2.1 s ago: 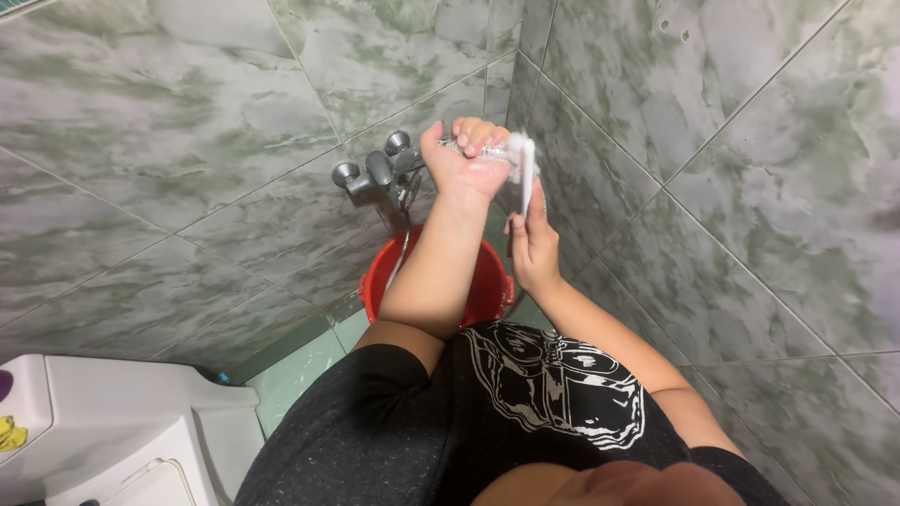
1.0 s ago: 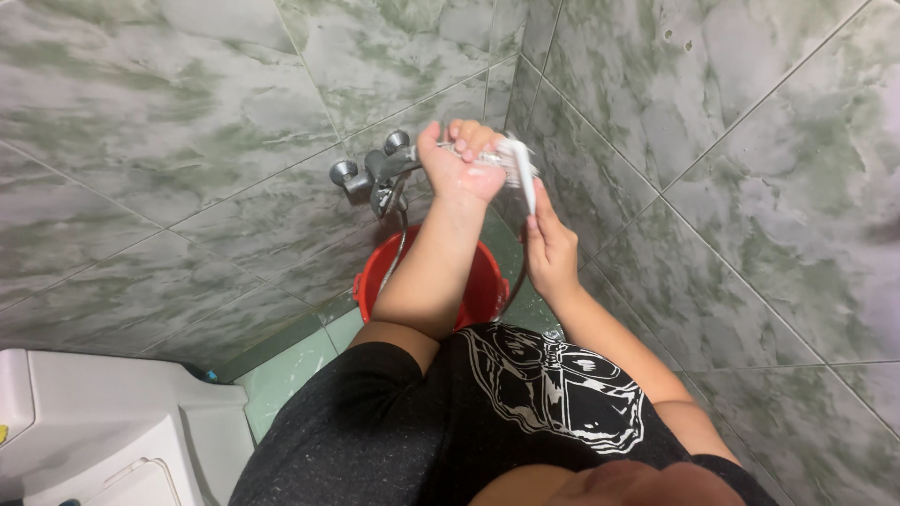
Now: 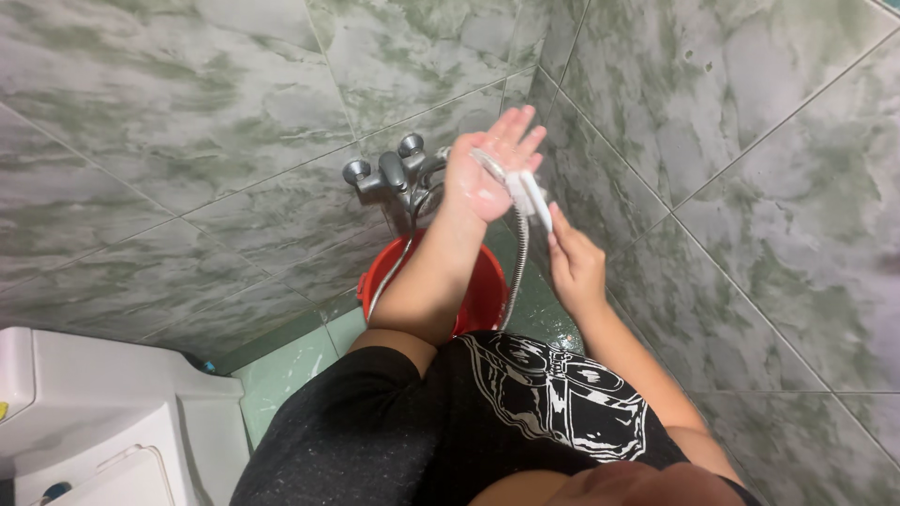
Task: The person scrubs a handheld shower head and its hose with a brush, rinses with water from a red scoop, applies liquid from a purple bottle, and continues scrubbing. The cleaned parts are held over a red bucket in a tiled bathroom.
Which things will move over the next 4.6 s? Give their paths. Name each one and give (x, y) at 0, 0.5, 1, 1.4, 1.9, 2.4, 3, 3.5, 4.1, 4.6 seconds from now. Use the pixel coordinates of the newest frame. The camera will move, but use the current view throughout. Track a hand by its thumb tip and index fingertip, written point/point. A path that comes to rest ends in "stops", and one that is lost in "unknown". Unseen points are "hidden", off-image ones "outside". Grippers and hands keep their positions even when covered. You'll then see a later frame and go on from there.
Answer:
white scrub brush: (537, 204) (530, 203) (534, 188) (545, 170) (564, 200) (569, 212) (565, 204) (556, 181) (560, 167) (570, 165)
handheld shower head with metal hose: (503, 180) (496, 175) (517, 190) (536, 201) (534, 188) (534, 178) (533, 175) (538, 196) (547, 201) (556, 204)
left hand: (484, 134)/(517, 107) (473, 128)/(509, 101) (493, 128)/(531, 102) (514, 134)/(557, 113) (515, 126)/(560, 110) (513, 115)/(563, 104) (510, 109)/(565, 107) (508, 105)/(561, 105) (508, 116)/(557, 114) (534, 139)/(566, 123)
right hand: (550, 234)/(550, 203) (551, 240)/(545, 200) (553, 226)/(553, 188) (561, 210)/(564, 172) (576, 239)/(581, 201) (581, 250)/(586, 212) (578, 244)/(583, 204) (569, 223)/(576, 181) (571, 209)/(580, 166) (579, 208)/(588, 165)

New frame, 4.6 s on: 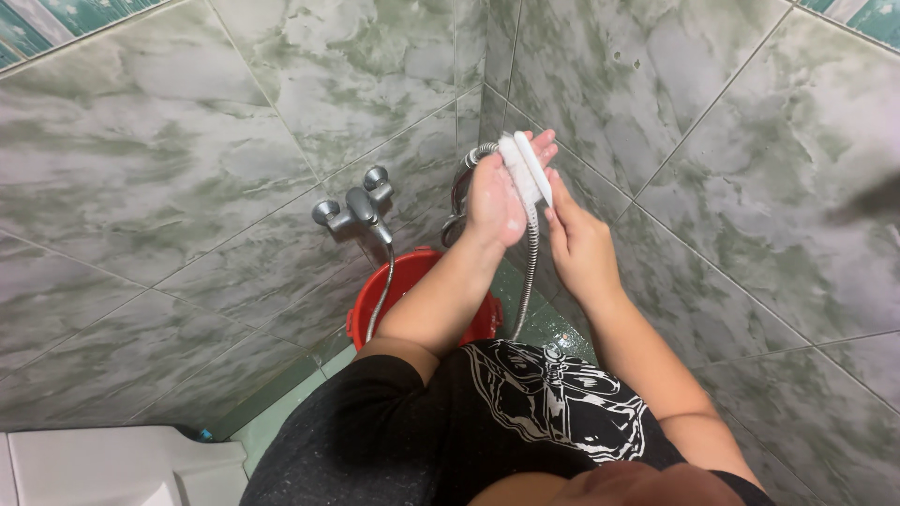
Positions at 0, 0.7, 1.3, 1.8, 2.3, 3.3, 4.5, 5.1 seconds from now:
white scrub brush: (536, 171) (543, 176) (550, 195) (549, 203) (557, 223) (528, 193) (528, 193) (515, 195)
handheld shower head with metal hose: (530, 211) (523, 198) (527, 199) (526, 196) (526, 198) (535, 219) (533, 223) (505, 210)
left hand: (501, 150)/(531, 133) (496, 141)/(528, 120) (505, 146)/(532, 124) (500, 149)/(526, 126) (500, 143)/(527, 122) (488, 149)/(507, 142) (479, 147)/(498, 147) (450, 144)/(473, 137)
right hand: (550, 212)/(553, 170) (559, 213)/(542, 184) (562, 219)/(544, 190) (565, 230)/(545, 202) (571, 253)/(552, 221) (560, 251)/(548, 202) (557, 247)/(550, 201) (534, 235)/(532, 190)

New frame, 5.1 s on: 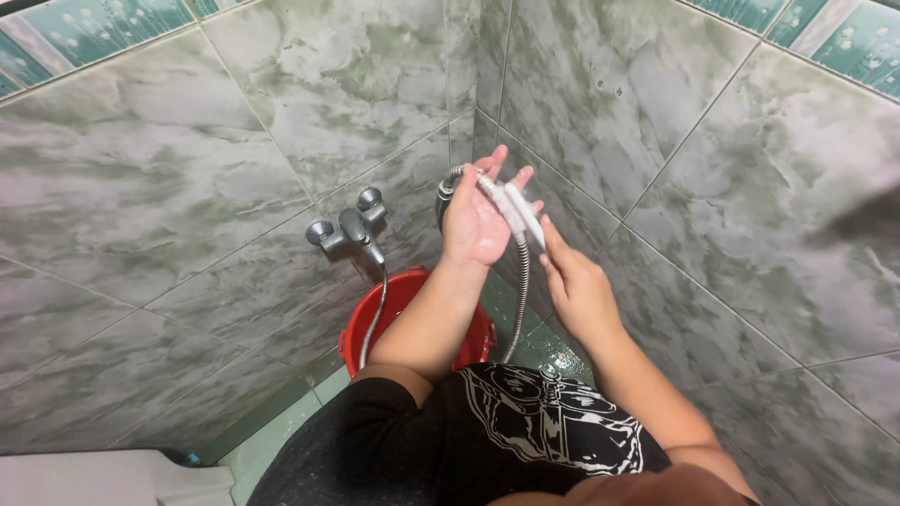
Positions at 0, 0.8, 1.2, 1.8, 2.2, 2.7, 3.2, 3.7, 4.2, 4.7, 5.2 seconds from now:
white scrub brush: (529, 221) (536, 243) (532, 210) (534, 212) (528, 232) (523, 259) (523, 251) (535, 222) (550, 232) (551, 263) (536, 254)
handheld shower head with metal hose: (517, 235) (501, 209) (520, 236) (523, 241) (513, 253) (488, 222) (503, 243) (530, 253) (540, 264) (531, 266) (522, 270)
left hand: (468, 168)/(490, 163) (460, 155)/(491, 144) (482, 169)/(508, 147) (485, 175)/(517, 157) (471, 172)/(500, 153) (448, 175)/(482, 154) (457, 189)/(487, 165) (489, 202)/(521, 178) (505, 212)/(547, 190) (494, 210)/(534, 185) (482, 210)/(513, 183)
right hand: (545, 261)/(545, 217) (546, 278)/(550, 236) (541, 250)/(547, 208) (540, 250)/(546, 207) (538, 271)/(542, 227) (535, 298)/(537, 252) (535, 292)/(539, 246) (544, 267)/(555, 219) (558, 277)/(567, 230) (565, 307)/(572, 259) (552, 299)/(554, 249)

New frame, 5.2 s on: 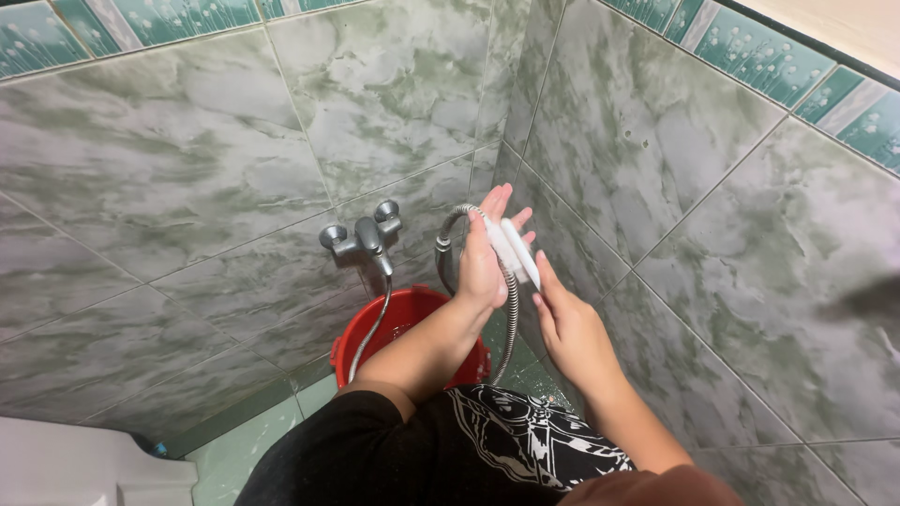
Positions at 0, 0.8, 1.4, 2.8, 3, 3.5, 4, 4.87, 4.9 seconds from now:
white scrub brush: (523, 256) (527, 266) (526, 266) (527, 232) (516, 236) (520, 238) (526, 253) (519, 258) (517, 258)
handheld shower head with metal hose: (508, 273) (506, 271) (504, 273) (510, 259) (508, 262) (521, 263) (473, 209) (466, 215) (464, 215)
left hand: (472, 213)/(501, 190) (479, 219)/(507, 195) (472, 207)/(500, 182) (481, 202)/(513, 178) (472, 197)/(503, 172) (479, 193)/(503, 165) (484, 202)/(511, 181) (480, 211)/(506, 187) (477, 209)/(503, 186)
right hand: (537, 299)/(540, 251) (540, 305)/(545, 259) (539, 303)/(543, 257) (535, 275)/(544, 224) (527, 280)/(533, 229) (538, 281)/(536, 239) (542, 295)/(538, 263) stops

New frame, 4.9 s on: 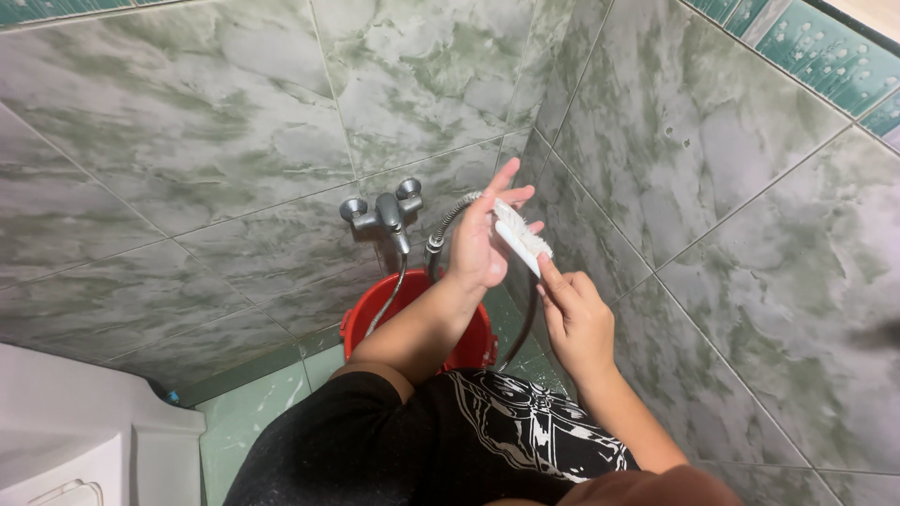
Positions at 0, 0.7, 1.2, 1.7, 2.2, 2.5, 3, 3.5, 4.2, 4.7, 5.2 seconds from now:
white scrub brush: (526, 247) (532, 253) (534, 247) (527, 247) (519, 255) (522, 245) (532, 230) (527, 239) (528, 228) (536, 248) (522, 263)
handheld shower head with metal hose: (475, 198) (513, 259) (505, 254) (503, 259) (492, 252) (502, 258) (521, 258) (514, 252) (518, 249) (518, 255) (497, 239)
left hand: (490, 193)/(518, 172) (483, 189)/(518, 177) (487, 192)/(528, 176) (482, 192)/(517, 171) (460, 182)/(497, 157) (466, 183)/(500, 157) (488, 196)/(525, 174) (475, 183)/(509, 161) (481, 189)/(511, 165) (483, 191)/(512, 169) (463, 179)/(492, 154)
right hand: (542, 290)/(542, 257) (547, 293)/(544, 257) (549, 285)/(530, 260) (541, 283)/(519, 261) (531, 290)/(528, 255) (531, 283)/(538, 245) (539, 267)/(547, 229) (539, 273)/(546, 237) (539, 265)/(548, 230) (542, 281)/(552, 249) (530, 291)/(537, 258)

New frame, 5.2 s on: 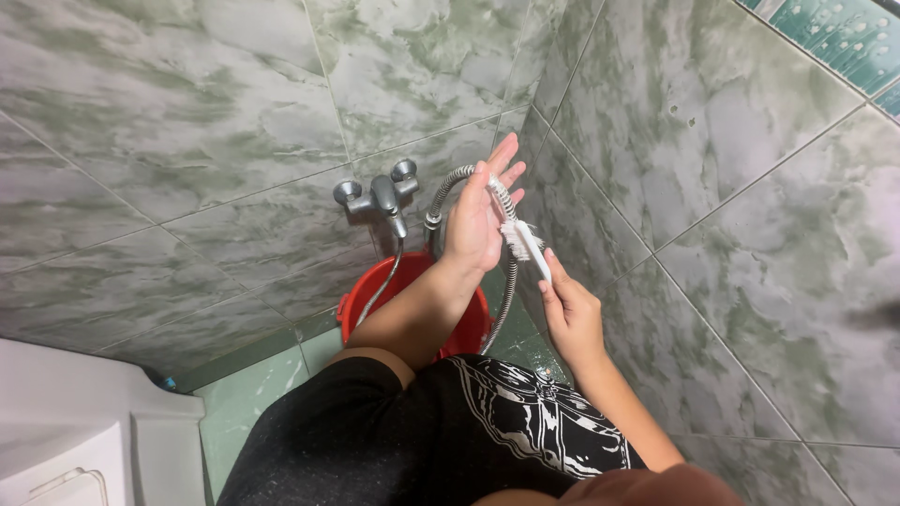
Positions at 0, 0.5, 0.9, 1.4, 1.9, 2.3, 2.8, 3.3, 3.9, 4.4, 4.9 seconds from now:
white scrub brush: (534, 254) (529, 236) (532, 226) (529, 236) (522, 230) (531, 198) (519, 213) (518, 221) (517, 205) (518, 209) (520, 219)
handheld shower head with metal hose: (510, 229) (509, 244) (510, 242) (501, 218) (499, 225) (510, 227) (494, 194) (494, 181) (504, 162) (489, 159) (499, 172)
left hand: (478, 166)/(509, 141) (480, 170)/(511, 147) (481, 170)/(517, 152) (465, 144)/(511, 125) (467, 146)/(514, 128) (483, 154)/(529, 138) (458, 111)/(506, 93) (454, 81)/(500, 62) (472, 110)/(507, 119) (477, 136)/(510, 156) (475, 144)/(506, 156)
right hand: (542, 283)/(550, 249) (536, 271)/(545, 236) (537, 259)/(547, 224) (530, 268)/(537, 234) (524, 265)/(530, 228) (533, 237)/(540, 200) (520, 247)/(530, 210) (517, 254)/(526, 219) (523, 248)/(534, 212) (524, 248)/(536, 213) (527, 256)/(537, 223)

